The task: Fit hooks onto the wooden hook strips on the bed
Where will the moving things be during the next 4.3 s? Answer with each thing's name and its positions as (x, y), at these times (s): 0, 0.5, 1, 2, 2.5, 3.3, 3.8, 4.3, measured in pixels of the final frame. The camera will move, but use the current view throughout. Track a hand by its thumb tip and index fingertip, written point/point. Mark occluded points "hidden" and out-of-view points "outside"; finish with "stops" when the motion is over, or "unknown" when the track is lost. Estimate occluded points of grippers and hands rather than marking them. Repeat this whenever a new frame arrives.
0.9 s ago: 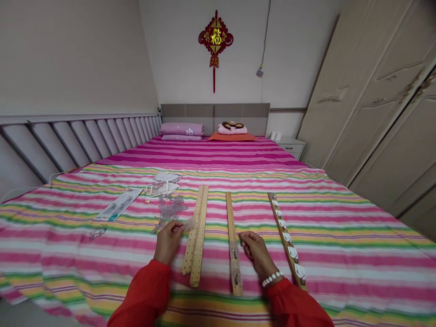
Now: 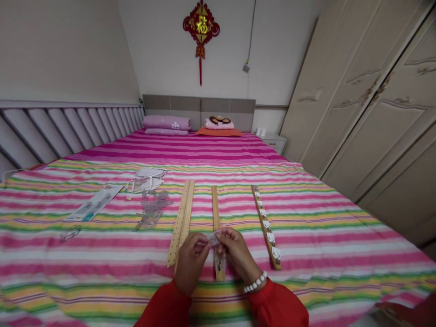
clear adhesive hook: (214, 239) (218, 233) (218, 224) stops
left hand: (210, 243)/(208, 243) (218, 233)/(214, 235) (214, 226)/(213, 228) (212, 227)/(212, 228) (215, 229)/(210, 225) (217, 230)/(211, 228) (215, 229)/(212, 229) (155, 226)/(154, 225)
right hand: (217, 232)/(217, 233) (220, 223)/(218, 219) (220, 219)/(221, 216) (220, 219)/(221, 217) (218, 220)/(222, 218) (212, 219)/(220, 220) (222, 217)/(223, 219) (223, 217)/(225, 220)

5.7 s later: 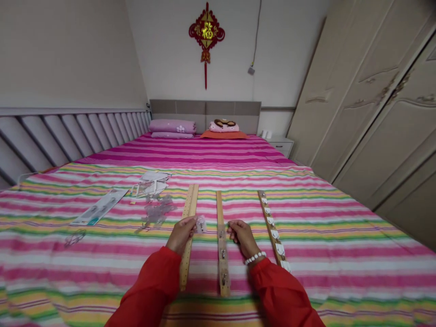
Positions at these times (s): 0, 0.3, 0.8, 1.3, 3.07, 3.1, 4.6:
clear adhesive hook: (201, 224) (213, 215) (221, 212) (221, 212) (220, 220) stops
left hand: (200, 216)/(200, 218) (210, 215)/(209, 216) (219, 214)/(217, 212) (221, 214)/(218, 215) (220, 224)/(216, 221) (220, 224)/(216, 221) (171, 210)/(173, 209)
right hand: (229, 221)/(230, 226) (225, 219)/(223, 221) (226, 213)/(226, 215) (224, 211)/(226, 212) (217, 214)/(223, 213) (217, 214)/(223, 213) (227, 209)/(230, 219)

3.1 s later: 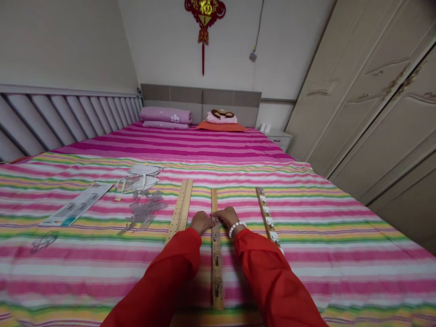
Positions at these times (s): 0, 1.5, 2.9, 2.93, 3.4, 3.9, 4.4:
clear adhesive hook: hidden hidden (207, 219) (207, 220) (215, 211) (216, 202) (215, 205)
left hand: (214, 224)/(210, 221) (160, 208)/(162, 207) (204, 217)/(212, 205) (206, 216)/(212, 204) (214, 211)/(211, 209) (217, 205)/(213, 202) (214, 208)/(213, 206)
right hand: (212, 213)/(218, 212) (223, 208)/(225, 219) (209, 219)/(207, 218) (209, 219)/(208, 219) (218, 210)/(220, 213) (218, 200)/(221, 203) (217, 201)/(221, 205)

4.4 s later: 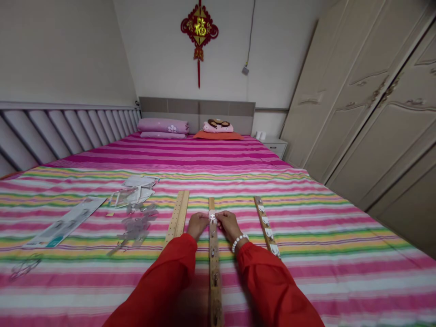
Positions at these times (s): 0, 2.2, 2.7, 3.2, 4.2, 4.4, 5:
right hand: (214, 213)/(218, 217) (217, 217)/(219, 221) (216, 227)/(219, 229) (215, 227)/(219, 229) (218, 220)/(219, 227) (218, 220)/(219, 227) (219, 217)/(223, 224)

